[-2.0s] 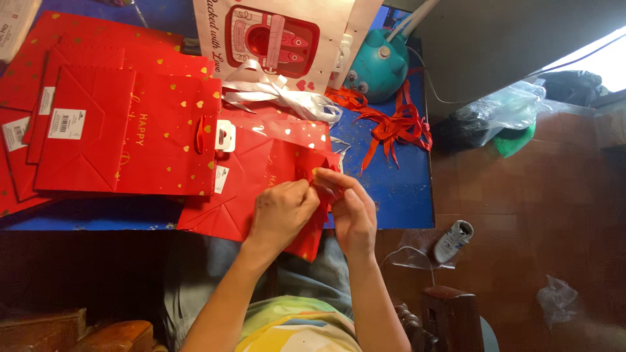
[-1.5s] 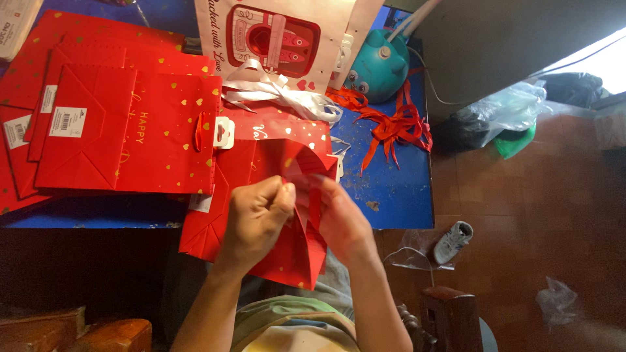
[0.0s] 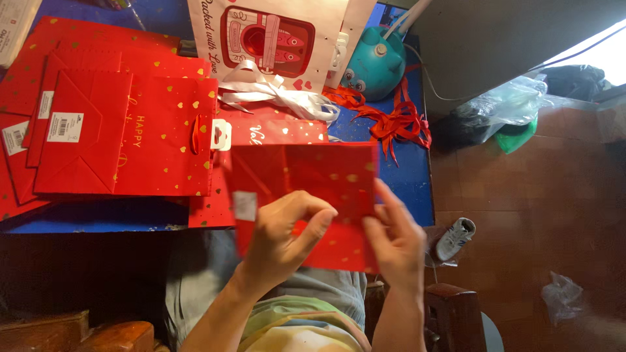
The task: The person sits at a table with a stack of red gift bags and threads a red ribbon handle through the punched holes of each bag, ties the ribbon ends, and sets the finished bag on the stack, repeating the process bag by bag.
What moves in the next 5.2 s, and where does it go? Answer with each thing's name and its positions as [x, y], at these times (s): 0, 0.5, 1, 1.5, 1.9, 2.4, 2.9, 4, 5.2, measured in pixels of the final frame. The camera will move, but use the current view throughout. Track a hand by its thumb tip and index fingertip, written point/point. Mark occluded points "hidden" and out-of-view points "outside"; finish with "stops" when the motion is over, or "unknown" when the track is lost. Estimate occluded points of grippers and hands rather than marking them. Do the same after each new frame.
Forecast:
red gift bag with gold hearts: [305, 203] [269, 169] [255, 154] [255, 157] [258, 156] [258, 159] [256, 157] [259, 160] [264, 159]
red ribbon handle: [367, 154] [367, 154] [369, 154] [370, 150] [333, 160] [333, 162] [324, 171] [302, 190] [278, 181]
left hand: [329, 215]/[326, 212] [316, 214]/[304, 200] [314, 196]/[303, 174] [302, 185]/[298, 175] [298, 183]/[298, 177] [300, 198]/[304, 187] [287, 179]/[286, 178] [296, 183]/[294, 183] [289, 177]/[290, 182]
right hand: [370, 220]/[381, 185] [337, 214]/[322, 206] [368, 177]/[364, 167] [358, 171]/[360, 169] [309, 193]/[310, 185] [310, 197]/[313, 193] [309, 197]/[311, 191] [310, 199]/[313, 195] [310, 201]/[311, 197]

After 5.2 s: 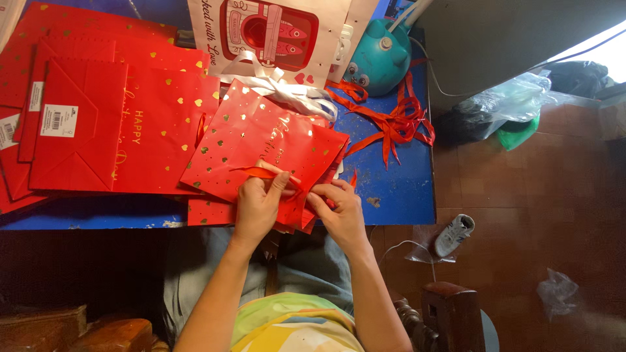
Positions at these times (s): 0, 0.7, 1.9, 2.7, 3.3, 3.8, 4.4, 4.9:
red gift bag with gold hearts: [264, 154] [264, 156] [264, 155] [263, 155] [261, 152] [264, 156] [257, 160] [239, 175]
red ribbon handle: [279, 178] [277, 173] [279, 165] [267, 159] [280, 192] [277, 211] [291, 210] [307, 195]
left hand: [289, 173]/[291, 178] [290, 174]/[290, 177] [291, 178]/[292, 176] [291, 177]/[293, 178] [275, 194]/[271, 191] [242, 233]/[242, 223] [309, 178]/[307, 176] [303, 193]/[294, 192]
right hand: [311, 197]/[311, 193] [311, 198]/[313, 198] [310, 198]/[312, 196] [312, 195]/[312, 198] [317, 191]/[319, 176] [319, 196]/[316, 174] [313, 200]/[326, 164] [316, 212]/[316, 203]

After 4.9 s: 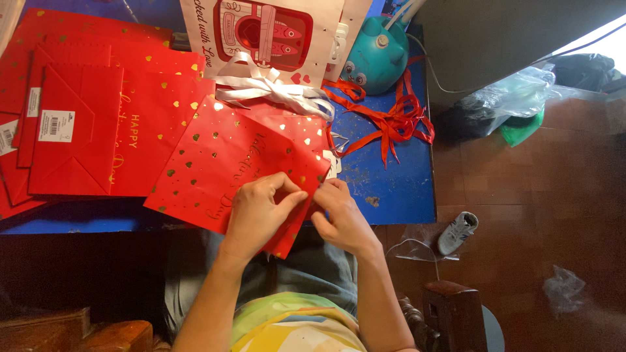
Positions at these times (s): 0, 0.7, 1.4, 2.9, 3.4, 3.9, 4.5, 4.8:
red gift bag with gold hearts: [238, 176] [240, 174] [224, 165] [234, 165] stops
red ribbon handle: [305, 196] [303, 188] hidden [304, 179] stops
left hand: [302, 194]/[293, 193] [309, 194]/[289, 188] [306, 184]/[296, 182] [292, 177]/[292, 173] stops
right hand: [316, 212]/[315, 203] [314, 193]/[319, 191] [313, 190]/[312, 178] [315, 179]/[312, 177] [306, 179]/[309, 176] [305, 181]/[309, 177] [310, 178]/[312, 177] [301, 182]/[306, 175]

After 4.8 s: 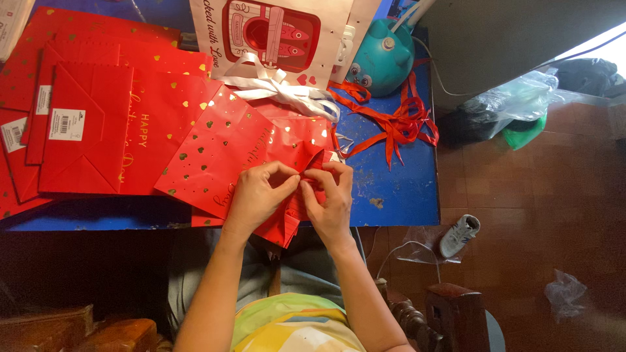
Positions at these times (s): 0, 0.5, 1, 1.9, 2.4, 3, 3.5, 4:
red gift bag with gold hearts: [240, 164] [239, 165] [240, 165] [240, 165] [240, 165] [246, 180] [237, 181] [88, 101]
red ribbon handle: [307, 179] [310, 178] [311, 178] [314, 178] [325, 191] [291, 181] [279, 223] [145, 105]
left hand: [296, 177]/[293, 174] [297, 177]/[293, 172] [296, 176]/[294, 172] [297, 176]/[295, 173] [300, 179]/[298, 169] [281, 181]/[275, 162] [310, 196]/[301, 178] [269, 189]/[268, 179]
right hand: [305, 183]/[310, 175] [307, 182]/[315, 174] [306, 181]/[311, 171] [321, 177]/[326, 177] [341, 201]/[343, 191] [296, 214]/[289, 196] [319, 200]/[325, 170] [242, 164]/[256, 127]

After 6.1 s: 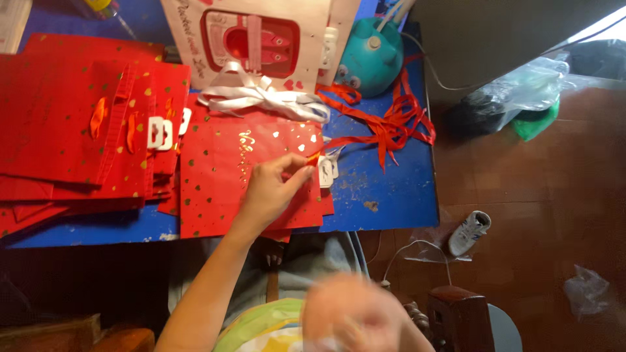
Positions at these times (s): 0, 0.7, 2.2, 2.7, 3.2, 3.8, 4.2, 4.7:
red ribbon handle: [333, 146] [335, 176] [370, 186] [372, 182] [370, 186] [356, 178] [361, 173] [362, 172]
left hand: [308, 170]/[310, 169] [314, 183]/[322, 182] [294, 191]/[290, 190] [299, 195]/[297, 192] [297, 195]/[298, 190] [274, 178]/[273, 168] [296, 198]/[300, 189] [289, 195]/[293, 188]
right hand: outside/[334, 351] [358, 202]/[358, 198] [311, 196]/[314, 194] [313, 198]/[317, 196] [307, 193]/[311, 191] [311, 203]/[310, 185] [314, 201]/[319, 192] [311, 205]/[309, 195]

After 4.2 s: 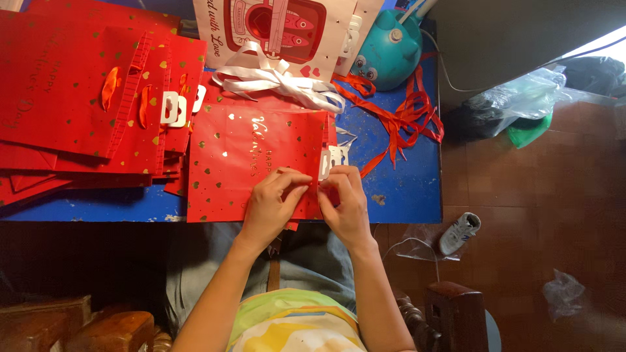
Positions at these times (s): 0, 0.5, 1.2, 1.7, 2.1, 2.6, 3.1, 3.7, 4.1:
red ribbon handle: [370, 166] [370, 165] [294, 176] [294, 174] [267, 172] [258, 170] [275, 169] [271, 152] [273, 156]
left hand: [303, 187]/[307, 178] [296, 184]/[300, 177] [305, 183]/[306, 177] [276, 164]/[278, 160] [306, 185]/[305, 179] [286, 178]/[276, 177] [306, 177]/[299, 177] [286, 164]/[281, 169] [296, 170]/[295, 173]

